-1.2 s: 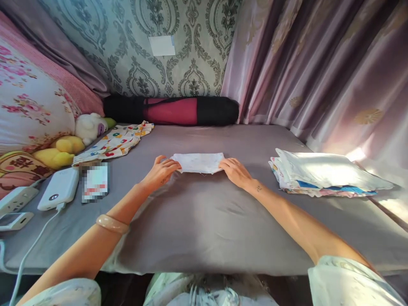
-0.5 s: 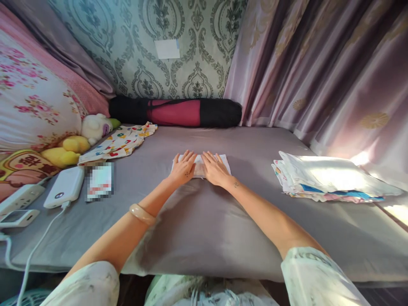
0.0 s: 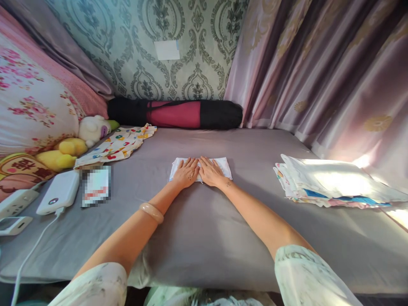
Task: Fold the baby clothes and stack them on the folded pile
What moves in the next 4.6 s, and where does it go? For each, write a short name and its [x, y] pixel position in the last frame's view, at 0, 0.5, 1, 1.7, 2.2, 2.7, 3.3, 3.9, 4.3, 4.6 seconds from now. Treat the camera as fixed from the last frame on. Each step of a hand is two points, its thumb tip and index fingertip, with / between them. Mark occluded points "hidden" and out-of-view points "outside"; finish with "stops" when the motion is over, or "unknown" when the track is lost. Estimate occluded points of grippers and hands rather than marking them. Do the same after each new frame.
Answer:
left hand: [198, 168]/[198, 160] [197, 167]/[194, 160] [186, 166]/[183, 159] [192, 166]/[191, 159] [195, 166]/[194, 158] [202, 169]/[201, 161] [186, 167]/[186, 159] [175, 164]/[177, 156] [169, 160]/[171, 155] [167, 157]/[171, 155]
right hand: [201, 168]/[199, 159] [202, 167]/[204, 159] [216, 166]/[217, 158] [212, 165]/[215, 157] [209, 164]/[211, 156] [205, 167]/[206, 159] [193, 166]/[196, 158] [184, 166]/[188, 158] [182, 165]/[186, 157] [174, 167]/[176, 157]

